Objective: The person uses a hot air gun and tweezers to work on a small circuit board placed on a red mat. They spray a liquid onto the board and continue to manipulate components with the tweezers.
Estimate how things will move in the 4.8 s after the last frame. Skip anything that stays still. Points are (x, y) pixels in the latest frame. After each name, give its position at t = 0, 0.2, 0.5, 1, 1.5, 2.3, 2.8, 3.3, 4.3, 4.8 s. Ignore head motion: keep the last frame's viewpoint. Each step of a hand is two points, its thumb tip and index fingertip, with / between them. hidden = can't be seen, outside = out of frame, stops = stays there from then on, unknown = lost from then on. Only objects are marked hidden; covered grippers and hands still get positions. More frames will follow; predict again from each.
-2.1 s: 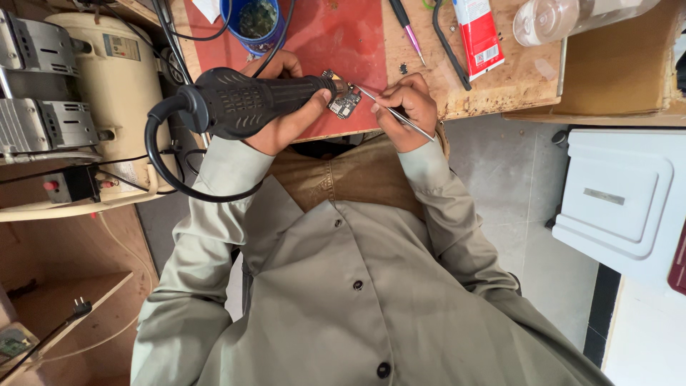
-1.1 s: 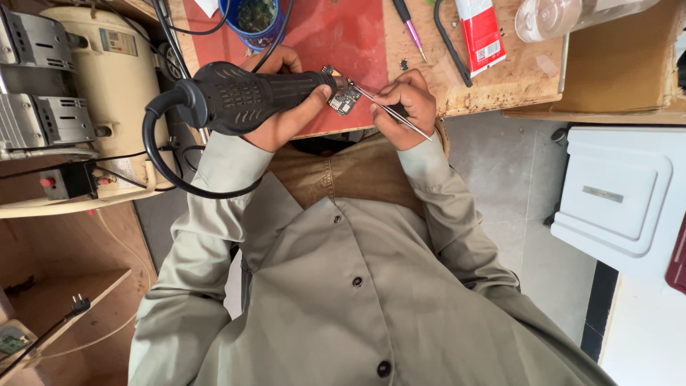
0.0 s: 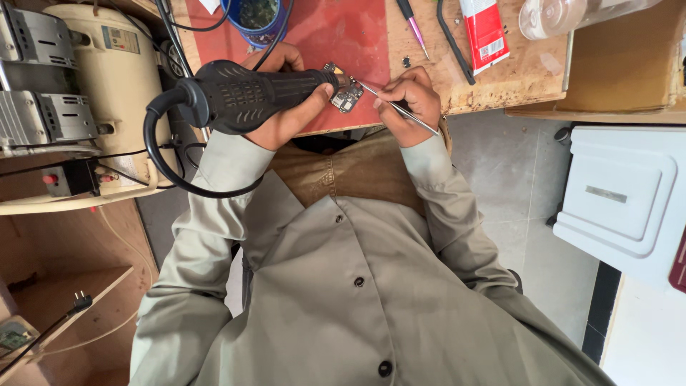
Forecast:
metal tweezers: (399, 108) (398, 106) (398, 107) (402, 109) (401, 104) (420, 72) (410, 76) (411, 79) (409, 83) (410, 85)
right hand: (379, 100)/(385, 99) (380, 100)/(386, 97) (379, 100)/(386, 97) (382, 101)/(387, 99) (384, 100)/(390, 98) (385, 79)/(395, 68) (376, 80)/(385, 73) (377, 82)/(385, 74) (376, 88)/(385, 82) (378, 86)/(386, 85)

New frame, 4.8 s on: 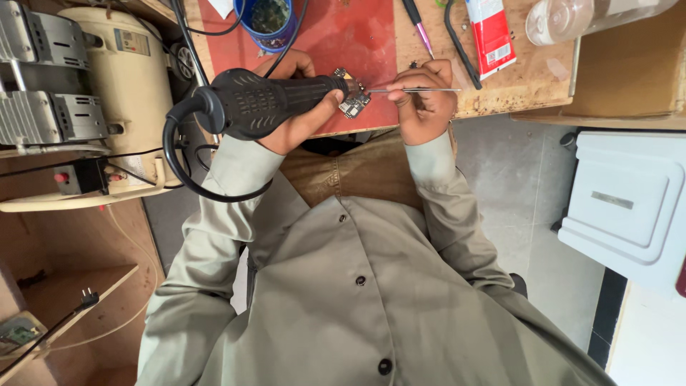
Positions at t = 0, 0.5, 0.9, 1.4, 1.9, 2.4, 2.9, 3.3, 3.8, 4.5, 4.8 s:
black hot air gun: (265, 102) (266, 101) (263, 103) (263, 103) (262, 103) (262, 105) (272, 106) (277, 119) (279, 132) stops
left hand: (337, 95)/(307, 81) (339, 95)/(308, 79) (338, 95)/(307, 81) (339, 97)/(306, 87) (337, 96)/(306, 82) (338, 98)/(305, 87) (342, 100)/(313, 81) (341, 111)/(315, 85) stops

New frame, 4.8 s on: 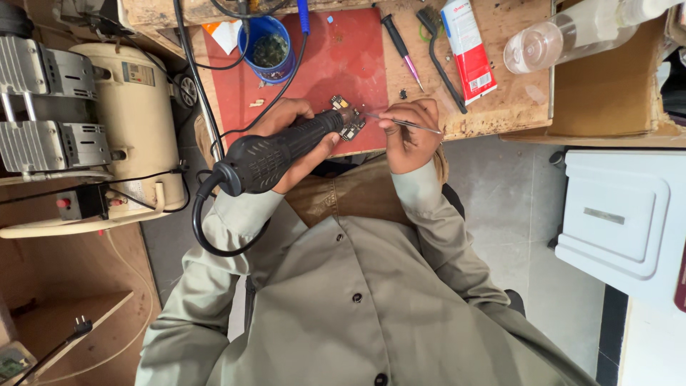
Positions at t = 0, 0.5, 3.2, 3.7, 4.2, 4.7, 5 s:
metal tweezers: (405, 123) (403, 124) (414, 115) (412, 113) (413, 112) (401, 111) (404, 106)
right hand: (376, 118)/(383, 114) (373, 119)/(381, 116) (392, 105)/(398, 104) (390, 104)/(396, 101) (388, 107)/(395, 101) (382, 110)/(392, 103) (385, 102)/(395, 93)

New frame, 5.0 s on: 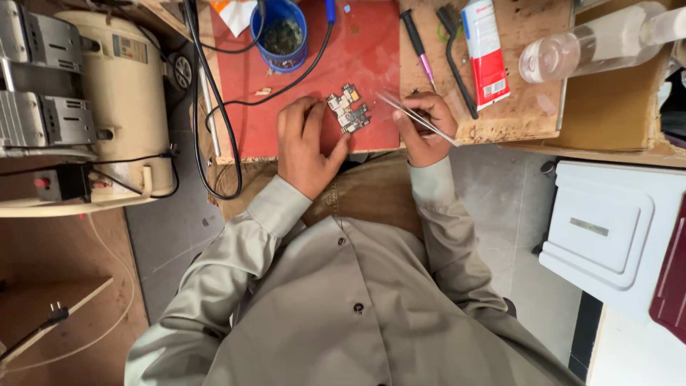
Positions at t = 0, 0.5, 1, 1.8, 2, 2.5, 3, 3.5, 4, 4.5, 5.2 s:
metal tweezers: (417, 118) (343, 157) (334, 157) (311, 149) stops
clear plastic spray bottle: (595, 43) (595, 43) (595, 43) (388, 194) (388, 193) (552, 169) (542, 165) (389, 194) (402, 196) (425, 191) (404, 182)
left hand: (345, 137)/(324, 102) (353, 159)/(349, 149) (335, 146)/(326, 151) (314, 137)/(305, 145) stops
right hand: (399, 113)/(409, 105) (356, 175)/(365, 157) (558, 55)/outside (372, 174)/(389, 124) (373, 178)/(392, 126) (576, 153)/outside (554, 155)/(658, 109) (370, 180)/(388, 134) (387, 186)/(423, 140) (420, 173)/(467, 120) (404, 164)/(443, 116)

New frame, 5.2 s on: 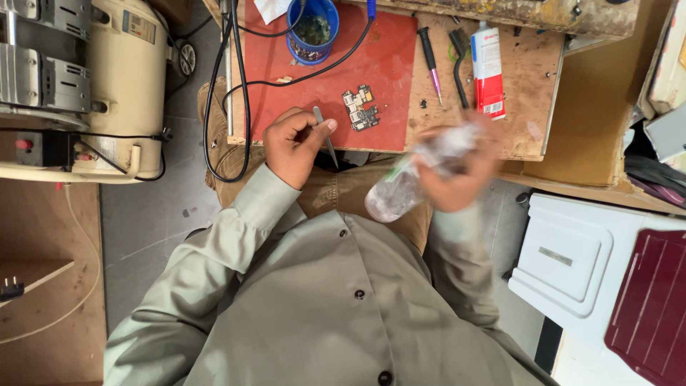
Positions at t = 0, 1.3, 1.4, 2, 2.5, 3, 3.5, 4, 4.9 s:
clear plastic spray bottle: (418, 175) (380, 174) (380, 173) (413, 182) (425, 200) (414, 190) (549, 147) (611, 154) (553, 162)
right hand: (415, 159)/(460, 119) (358, 174)/(395, 126) (362, 168)/(391, 124) (396, 163)/(440, 122) (427, 197)/(461, 116) (416, 177)/(447, 106) (522, 130)/(664, 119) (621, 138)/outside (544, 145)/outside

